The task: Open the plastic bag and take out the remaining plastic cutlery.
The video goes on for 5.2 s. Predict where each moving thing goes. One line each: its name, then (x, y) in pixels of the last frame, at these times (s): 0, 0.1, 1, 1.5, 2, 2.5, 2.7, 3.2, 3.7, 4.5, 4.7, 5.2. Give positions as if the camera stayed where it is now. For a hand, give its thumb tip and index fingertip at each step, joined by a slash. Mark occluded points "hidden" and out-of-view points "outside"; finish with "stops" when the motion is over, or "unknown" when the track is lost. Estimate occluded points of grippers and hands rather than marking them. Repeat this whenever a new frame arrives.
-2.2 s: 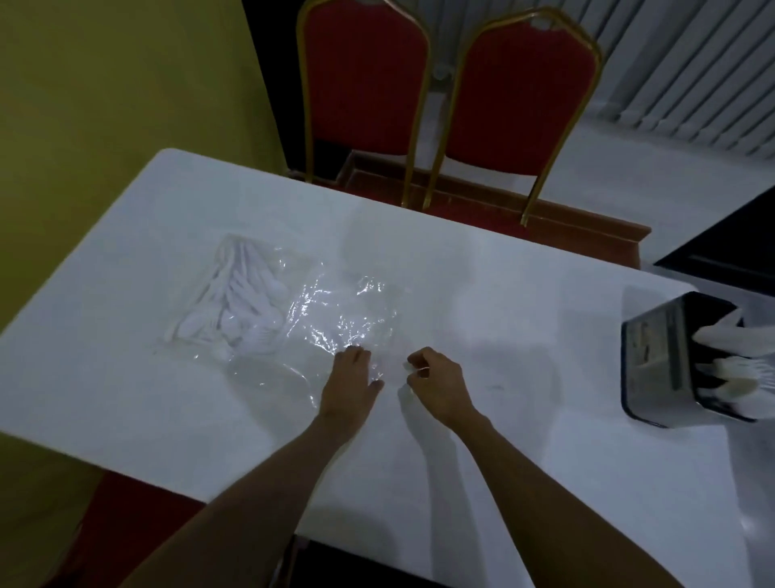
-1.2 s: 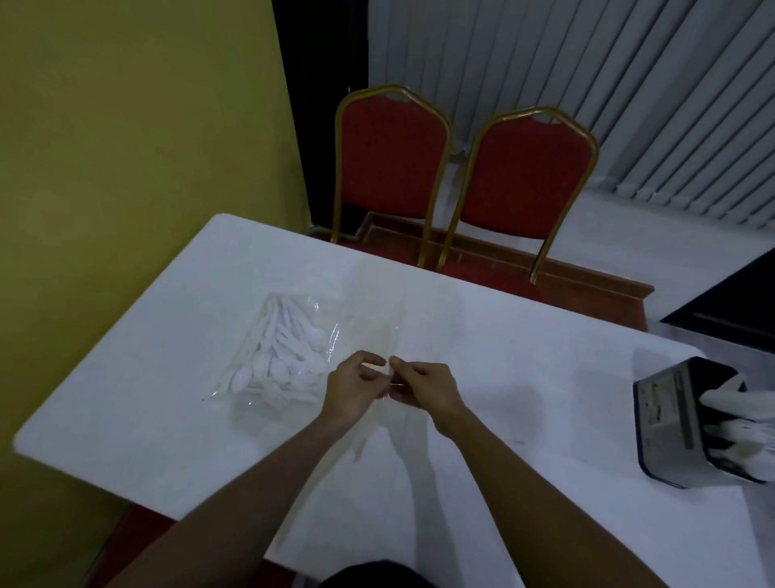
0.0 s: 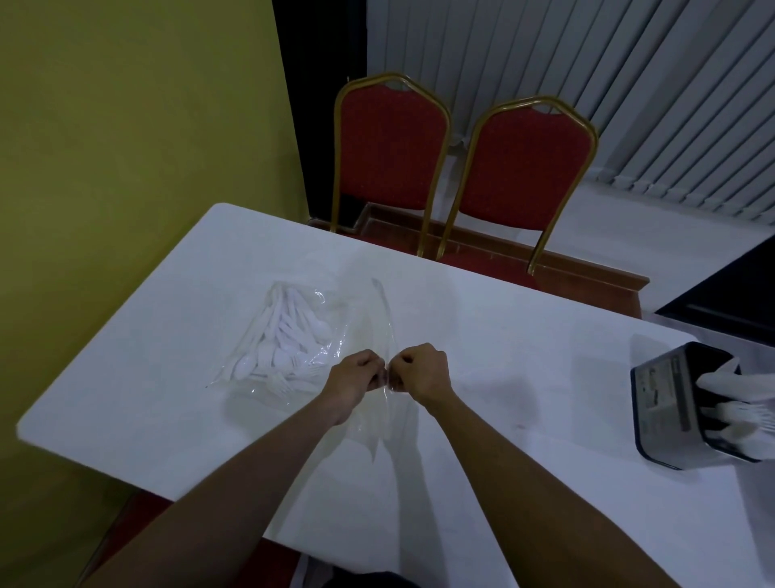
clear plastic bag: (317, 352) (317, 352) (316, 353) (346, 351) (370, 361) (369, 367) (364, 370) (370, 367) (374, 364) (389, 369) (396, 371) (393, 378)
pile of white plastic cutlery: (279, 339) (279, 340) (281, 339) (293, 338) (299, 346) (315, 342) (315, 342) (329, 350) (363, 361) (386, 368) (393, 368) (399, 376)
left hand: (379, 364)/(383, 374) (380, 366)/(382, 375) (385, 360)/(387, 364) (379, 334)/(370, 339) (382, 308)/(372, 320) (432, 338)/(418, 356) (365, 338)/(368, 349) (291, 342)/(290, 352) (329, 319)/(325, 323) (354, 327)/(357, 338) (367, 331)/(368, 338) (355, 338)/(353, 336)
right hand: (403, 370)/(394, 383) (401, 371)/(392, 381) (413, 365)/(409, 372) (430, 346)/(436, 362) (457, 369)/(458, 381) (424, 382)/(426, 366) (421, 382)/(427, 363) (383, 380)/(385, 369) (400, 359)/(403, 350) (387, 366)/(385, 369) (392, 371)/(388, 369) (395, 382)/(399, 373)

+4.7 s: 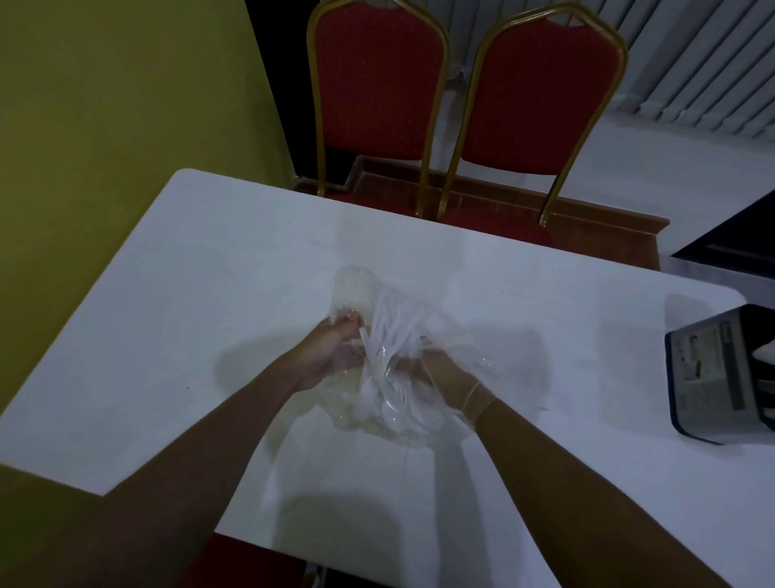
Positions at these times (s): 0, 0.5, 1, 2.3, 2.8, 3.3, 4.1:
clear plastic bag: (400, 360) (396, 368) (376, 361) (379, 362) (368, 359) (376, 361) (370, 365)
pile of white plastic cutlery: (396, 360) (403, 369) (514, 391) (536, 384) (536, 384) (536, 384) (516, 382)
left hand: (362, 318)/(364, 327) (349, 324)/(347, 323) (318, 324)/(309, 322) (288, 333)/(275, 323) (286, 333)/(275, 328) (286, 330)/(274, 316) (269, 321)/(267, 330)
right hand: (394, 359)/(390, 356) (399, 373)/(404, 359) (497, 393)/(499, 383) (387, 384)/(415, 342) unknown

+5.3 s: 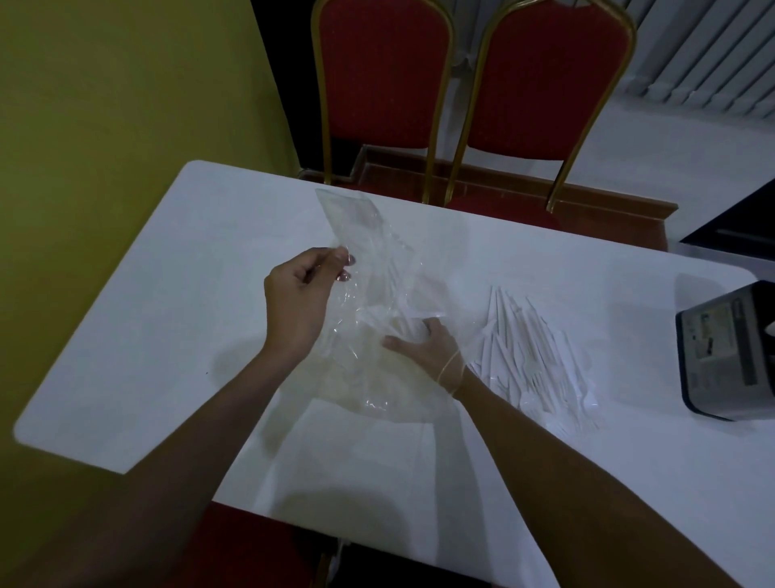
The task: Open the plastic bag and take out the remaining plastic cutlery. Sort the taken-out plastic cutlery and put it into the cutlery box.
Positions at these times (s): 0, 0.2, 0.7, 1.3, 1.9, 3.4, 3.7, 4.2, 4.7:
clear plastic bag: (378, 315) (375, 317) (362, 334) (353, 335) (351, 336) (319, 324) stops
pile of white plastic cutlery: (530, 358) (530, 358) (530, 358) (520, 366) (509, 365) (521, 368) (529, 374) (518, 374) (513, 373)
left hand: (338, 251)/(351, 261) (329, 252)/(342, 262) (302, 264)/(318, 274) (269, 278)/(265, 287) (259, 303)/(239, 283) (473, 368)/(477, 354) (498, 378)/(502, 356) (481, 367)/(485, 352) (475, 324)/(469, 322)
right hand: (376, 337)/(411, 327) (377, 339)/(410, 329) (396, 325)/(399, 323) (484, 355)/(477, 349) (510, 358)/(537, 344) (575, 375)/(569, 364) (544, 350)/(549, 347) (518, 353)/(537, 341) (511, 327)/(520, 318)

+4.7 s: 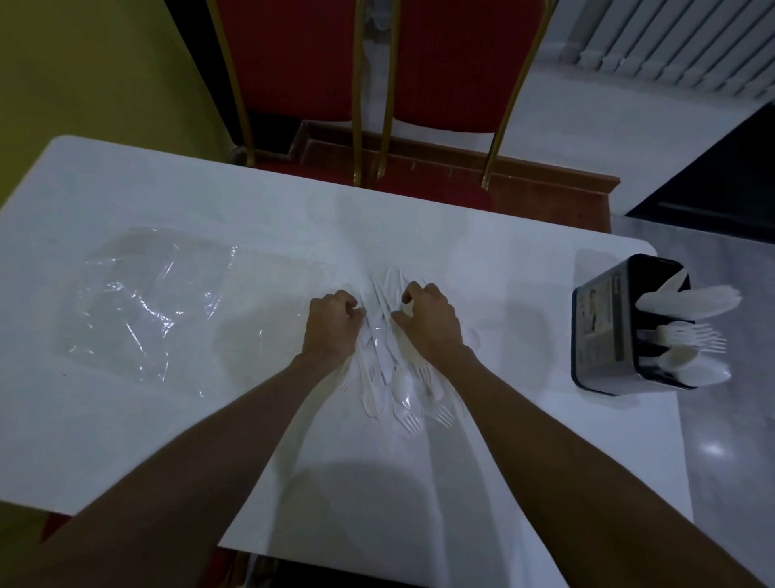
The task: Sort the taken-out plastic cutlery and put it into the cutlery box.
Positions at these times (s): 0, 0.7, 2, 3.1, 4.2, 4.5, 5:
bunch of white plastic knives: hidden hidden (458, 332) (391, 352) (418, 346) (402, 346) (406, 341)
small bunch of white plastic knives: hidden (358, 357) (343, 367) (335, 368) (311, 365) stops
left hand: (358, 308)/(354, 307) (375, 307)/(372, 309) (363, 310)/(362, 314) (346, 331)/(346, 334) (327, 311)/(330, 316) (343, 341)/(337, 332) (367, 301)/(354, 304)
right hand: (395, 310)/(408, 300) (403, 317)/(416, 318) (472, 302)/(471, 314) (377, 348)/(391, 351) (415, 320)/(421, 325) (392, 322)/(402, 325) (399, 322)/(411, 325)

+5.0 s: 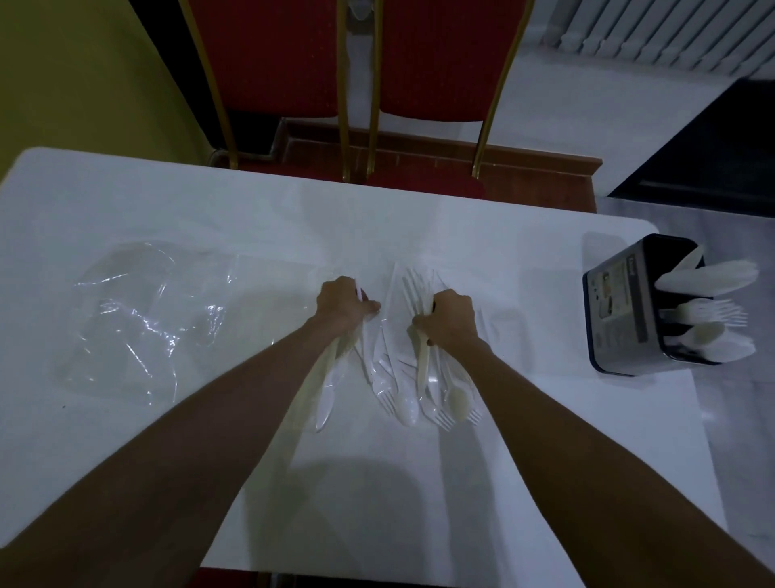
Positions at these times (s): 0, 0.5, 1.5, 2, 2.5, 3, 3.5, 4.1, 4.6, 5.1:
bunch of white plastic knives: (425, 339) (425, 330) (434, 349) (517, 315) (761, 225) outside (757, 243) (705, 277) (706, 278) (690, 273)
small bunch of white plastic knives: (331, 376) (331, 373) (328, 398) (399, 352) (524, 296) (536, 311) (531, 316) (532, 317) (556, 299) (594, 259)
left hand: (381, 302)/(367, 306) (379, 292)/(375, 298) (342, 369)/(318, 362) (404, 314)/(406, 329) (549, 264)/(548, 279) (556, 275)/(555, 288) (550, 280)/(549, 294) (549, 285)/(551, 297) (569, 271)/(542, 256) (597, 266)/(601, 265)
right hand: (416, 321)/(429, 322) (421, 312)/(431, 319) (422, 333)/(435, 340) (505, 299)/(506, 308) outside/(754, 184) outside/(760, 266) (737, 266)/(733, 274) (726, 269)/(721, 267) (737, 260)/(689, 217) (714, 277)/(677, 241)

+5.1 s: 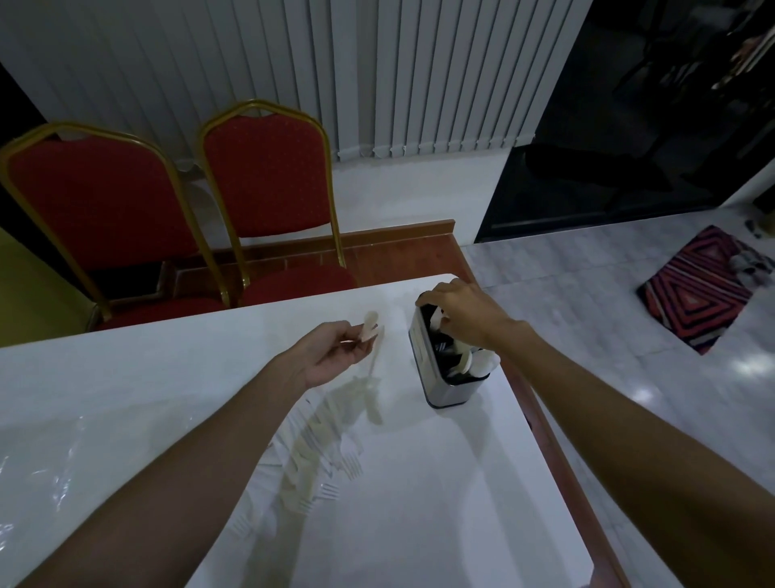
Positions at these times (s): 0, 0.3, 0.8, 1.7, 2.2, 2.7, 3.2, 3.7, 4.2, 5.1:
bunch of white plastic knives: (440, 318) (442, 322) (442, 321) (448, 323) (462, 315) stops
small bunch of white plastic knives: (367, 330) (370, 334) (354, 306) (437, 311) (465, 309) stops
white plastic knife: hidden hidden hidden hidden hidden (369, 373) (355, 381) (366, 369) (359, 366) (348, 358)
left hand: (361, 337)/(373, 332) (357, 355)/(375, 339) (374, 322)/(382, 328) (419, 320)/(424, 303) (304, 390)/(316, 375) (279, 429)/(286, 404) (274, 440)/(277, 426) (299, 407)/(312, 379) (251, 410)/(252, 394) (252, 401)/(252, 401)
right hand: (448, 317)/(419, 299) (448, 320)/(425, 305) (450, 315)/(433, 299) (462, 309)/(450, 293) (381, 345)/(370, 340) (376, 378)/(374, 359) (360, 404)/(371, 390) (365, 396)/(369, 396) (362, 393)/(363, 389) (347, 381)/(345, 384)

